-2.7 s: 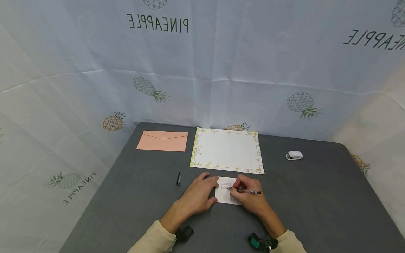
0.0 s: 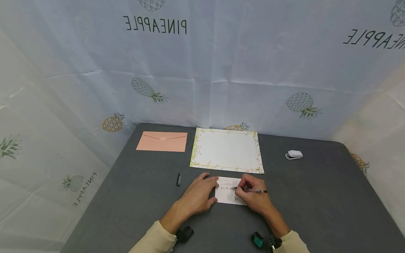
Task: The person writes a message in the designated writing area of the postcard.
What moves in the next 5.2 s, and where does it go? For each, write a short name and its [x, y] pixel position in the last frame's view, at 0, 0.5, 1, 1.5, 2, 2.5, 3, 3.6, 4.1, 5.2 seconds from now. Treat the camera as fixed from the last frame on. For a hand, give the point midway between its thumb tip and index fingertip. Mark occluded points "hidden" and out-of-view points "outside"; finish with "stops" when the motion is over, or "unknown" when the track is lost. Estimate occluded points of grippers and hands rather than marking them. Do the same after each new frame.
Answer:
clear pen with black grip: [249, 190] [249, 190] [249, 191] [240, 194] [239, 195] [240, 195] [243, 194] [242, 195] [246, 194] [246, 194]
right hand: [240, 192] [240, 192] [239, 191] [228, 195] [229, 198] [230, 197] [232, 196] [232, 197] [236, 195] [236, 196]

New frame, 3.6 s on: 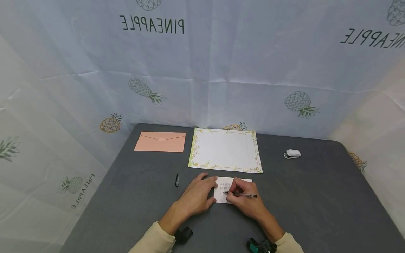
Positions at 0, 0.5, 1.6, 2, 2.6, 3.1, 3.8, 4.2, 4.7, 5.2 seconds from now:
clear pen with black grip: [240, 195] [245, 193] [245, 194] [246, 192] [254, 187] [261, 188] [288, 195] [281, 194] [269, 192] [265, 192]
left hand: [217, 196] [217, 196] [217, 197] [217, 197] [217, 196] [214, 192] [156, 185] [158, 183] [174, 182] [177, 185]
right hand: [231, 197] [234, 195] [234, 196] [236, 195] [242, 190] [250, 189] [277, 196] [270, 197] [257, 195] [253, 195]

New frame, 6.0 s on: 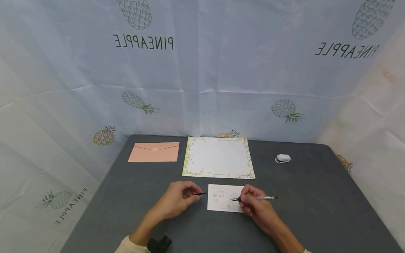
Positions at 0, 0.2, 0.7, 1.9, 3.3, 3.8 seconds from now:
clear pen with black grip: [254, 198] [250, 200] [245, 201] [239, 204] [226, 215] [225, 217]
black pen cap: [199, 194] [207, 194] [216, 198] [218, 204] [219, 192] [225, 192]
left hand: [200, 199] [207, 200] [217, 203] [218, 208] [221, 189] [228, 190]
right hand: [242, 201] [239, 203] [233, 203] [227, 207] [228, 221] [224, 218]

